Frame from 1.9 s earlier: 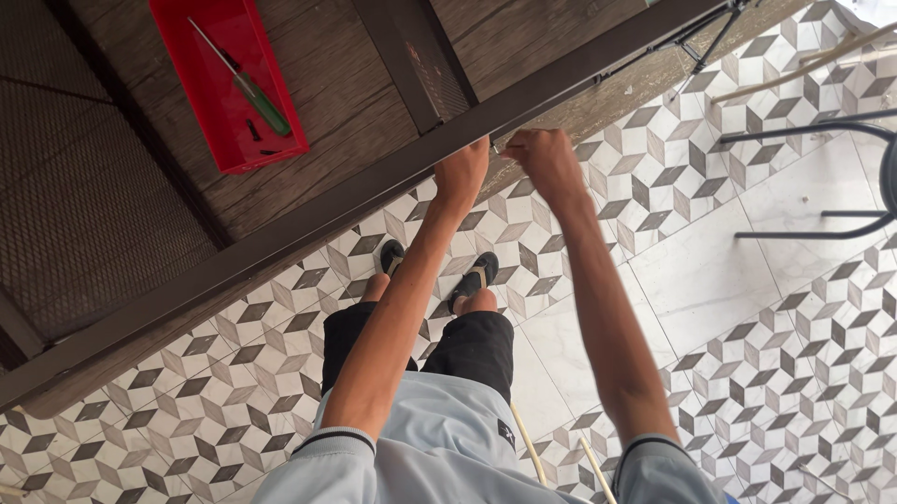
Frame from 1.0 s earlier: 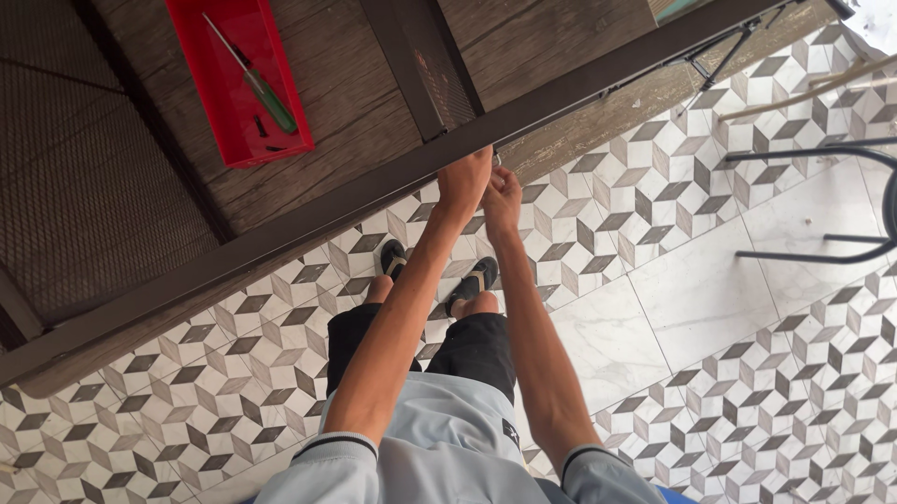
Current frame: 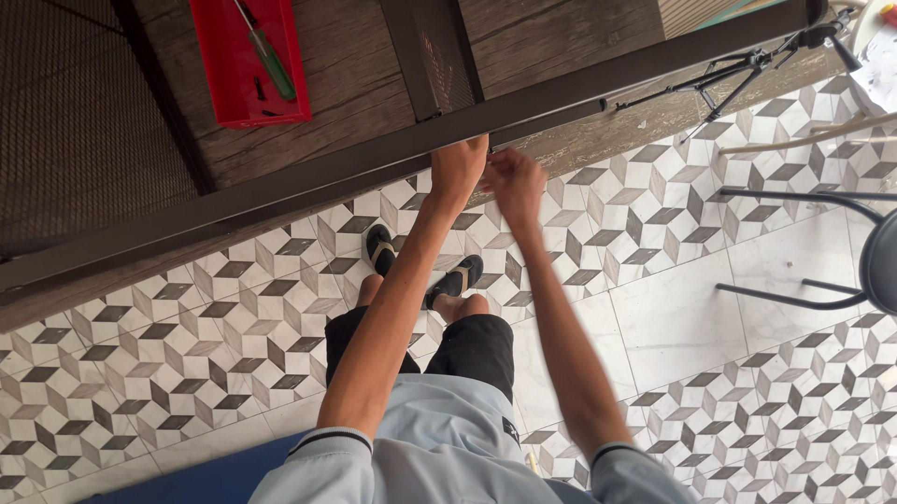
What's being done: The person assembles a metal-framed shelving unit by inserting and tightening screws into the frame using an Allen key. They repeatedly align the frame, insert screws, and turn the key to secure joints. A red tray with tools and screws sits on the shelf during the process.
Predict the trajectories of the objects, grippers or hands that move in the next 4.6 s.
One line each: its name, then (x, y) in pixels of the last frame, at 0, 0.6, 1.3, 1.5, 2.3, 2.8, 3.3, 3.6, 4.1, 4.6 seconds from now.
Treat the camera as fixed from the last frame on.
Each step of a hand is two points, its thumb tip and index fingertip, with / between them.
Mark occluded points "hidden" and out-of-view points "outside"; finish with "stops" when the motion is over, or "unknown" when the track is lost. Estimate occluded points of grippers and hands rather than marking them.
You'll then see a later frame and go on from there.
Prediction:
right hand: (488, 163)/(489, 160) (482, 173)/(484, 168) (491, 174)/(507, 170) (498, 170)/(498, 159) (503, 152)/(500, 153) (507, 154)/(506, 155) (512, 162)/(507, 163) (502, 149)/(480, 159) (500, 150)/(489, 160) (503, 145)/(490, 158)

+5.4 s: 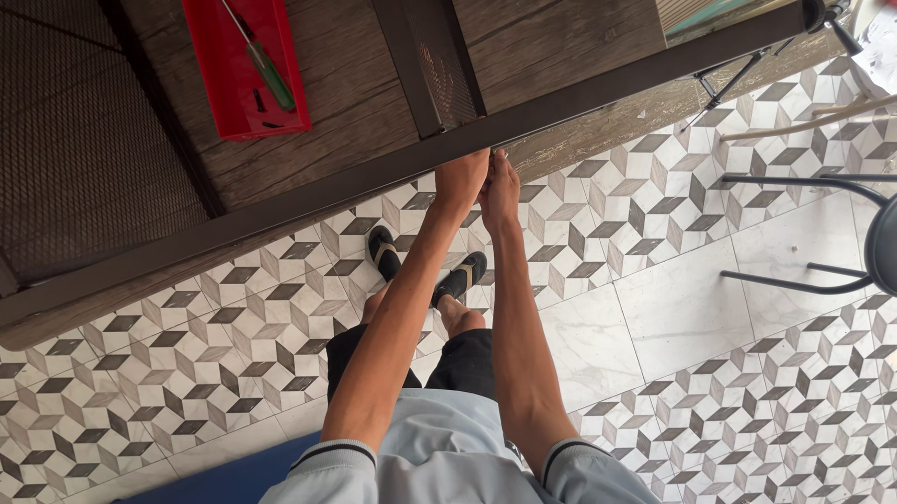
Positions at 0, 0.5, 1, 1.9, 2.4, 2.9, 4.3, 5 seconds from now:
silver Allen key: (500, 155) (502, 155) hidden hidden hidden hidden hidden outside
dark metal mesh shelf panel: (430, 64) (431, 65) (432, 63) (413, 30) (409, 12) outside outside outside
small black screw: hidden hidden (496, 154) (526, 164) (590, 127) (541, 44) hidden (218, 128)
left hand: (485, 134)/(486, 136) (486, 134)/(489, 139) (484, 131)/(484, 141) (471, 96)/(470, 105) (471, 89)/(469, 104) (392, 78)/(309, 36) (287, 144)/(255, 115) (324, 167)/(318, 137)
right hand: (502, 153)/(486, 161) (503, 153)/(492, 162) (505, 161)/(497, 167) (535, 171)/(519, 178) (606, 143)/(580, 155) (558, 65)/(529, 97) (188, 92)/(194, 73) (182, 16)/outside

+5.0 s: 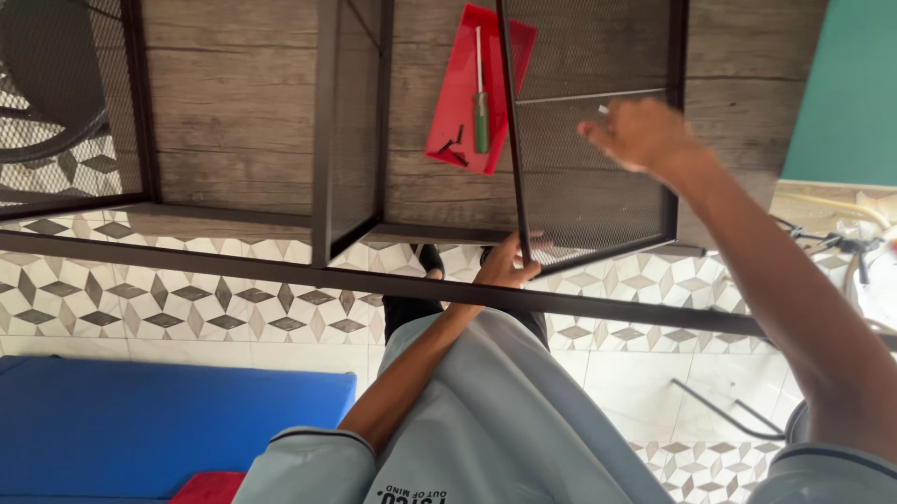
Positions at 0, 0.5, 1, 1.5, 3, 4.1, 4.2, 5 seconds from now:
silver Allen key: (604, 111) (555, 180) (674, 180) hidden hidden outside outside outside
dark metal mesh shelf panel: (591, 98) (615, 133) (667, 137) (825, 110) (869, 186) outside outside outside
left hand: (539, 265)/(539, 233) (578, 324)/(570, 273) (600, 307)/(600, 266) (612, 325)/(636, 289) outside (893, 262)/outside (892, 257)/outside (852, 245)/outside
right hand: (571, 130)/(610, 130) (545, 227)/(569, 190) (640, 225)/(648, 188) outside outside outside outside outside

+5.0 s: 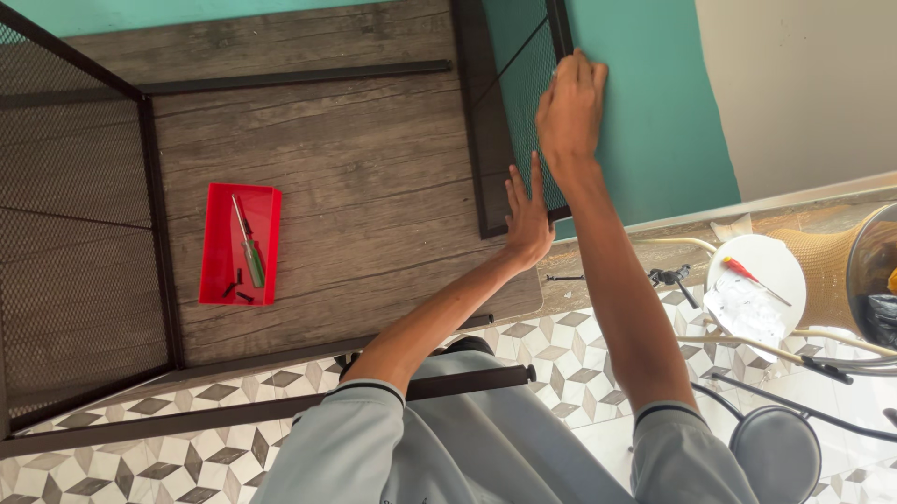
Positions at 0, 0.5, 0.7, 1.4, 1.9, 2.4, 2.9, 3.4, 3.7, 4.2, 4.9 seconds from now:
silver Allen key: (547, 83) (551, 94) (546, 93) (420, 212) (311, 315) (278, 347) (294, 324) (229, 379) (192, 412) (130, 465) (155, 464)
dark metal mesh shelf panel: (513, 73) (529, 57) (533, 56) (514, 75) (514, 75) (514, 75) (514, 75) (514, 75) (514, 75) hidden hidden
left hand: (547, 218)/(538, 157) (551, 219)/(553, 152) (547, 218)/(551, 154) (480, 176)/(479, 145) (109, 306)/(92, 265) (4, 435)/(19, 438) (21, 433)/(37, 431) (81, 448)/(68, 426) (78, 455)/(72, 429) (65, 464)/(57, 441) (127, 462)/(126, 431)
right hand: (555, 89)/(559, 79) (547, 99)/(555, 99) (537, 106)/(548, 105) (473, 141)/(506, 155) (277, 317)/(317, 308) (249, 341)/(281, 346) (273, 319)/(296, 336) (236, 403)/(256, 399) (194, 449)/(192, 449) (136, 473)/(135, 473) (166, 477)/(152, 501)

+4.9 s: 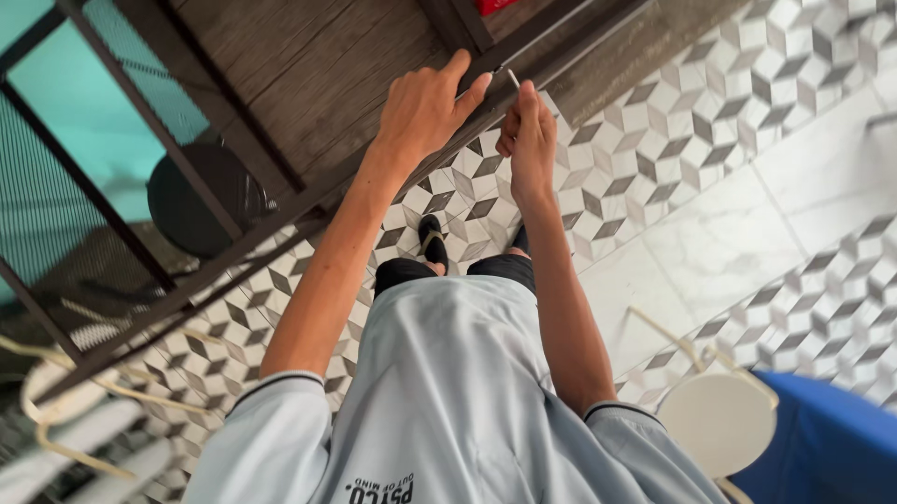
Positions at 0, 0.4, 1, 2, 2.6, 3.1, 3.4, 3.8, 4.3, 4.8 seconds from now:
silver Allen key: (513, 78) (515, 70) (518, 60) (517, 62) (515, 72) (516, 83) (515, 86) (505, 73) (502, 111) (501, 114)
left hand: (488, 78)/(462, 64) (502, 65)/(476, 55) (506, 50)/(490, 37) (507, 48)/(493, 39) (504, 51)/(491, 39) (496, 66)/(482, 50) (494, 68)/(483, 47) (494, 56)/(476, 37) (492, 115)/(498, 107) (497, 106)/(486, 99)
right hand: (533, 86)/(520, 124) (535, 75)/(524, 116) (535, 67)/(520, 103) (531, 59)/(517, 97) (513, 98)/(520, 97) (502, 108)/(530, 115) (502, 110)/(527, 116) (507, 81)/(510, 113) (515, 113)/(495, 103) (525, 102)/(503, 107)

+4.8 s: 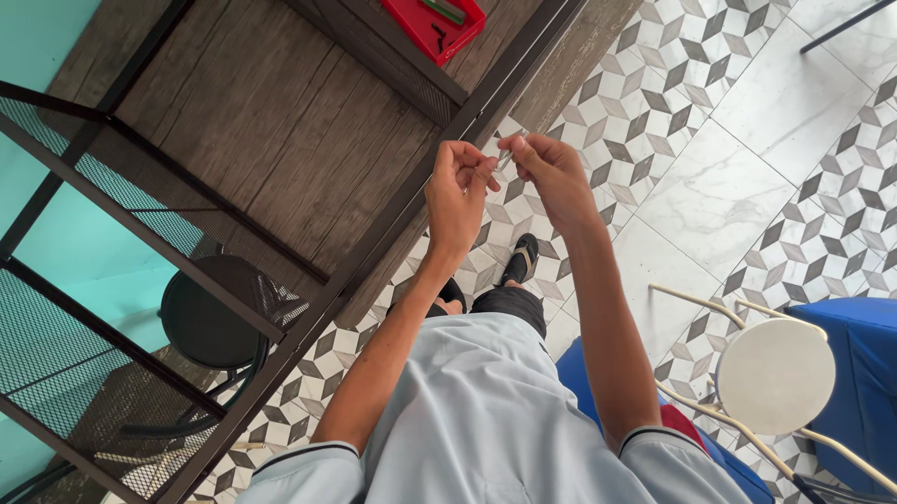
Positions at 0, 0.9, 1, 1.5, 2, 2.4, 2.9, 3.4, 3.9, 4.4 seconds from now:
silver Allen key: (502, 160) (504, 113) (505, 113) (504, 113) (505, 103) (548, 136) (506, 160) (498, 159) (497, 163) (489, 164)
left hand: (495, 158)/(482, 155) (480, 107)/(487, 73) (480, 107)/(489, 75) (484, 110)/(491, 77) (490, 120)/(498, 75) (477, 131)/(500, 77) (475, 151)/(503, 98) (472, 153)/(501, 102) (491, 173)/(505, 145) (475, 174)/(460, 156)
right hand: (517, 139)/(500, 148) (531, 93)/(513, 100) (532, 94)/(514, 100) (527, 96)/(512, 102) (530, 97)/(516, 104) (562, 132)/(545, 138) (521, 147)/(509, 157) (516, 141)/(506, 153) (511, 143)/(503, 156) (503, 152)/(494, 162)

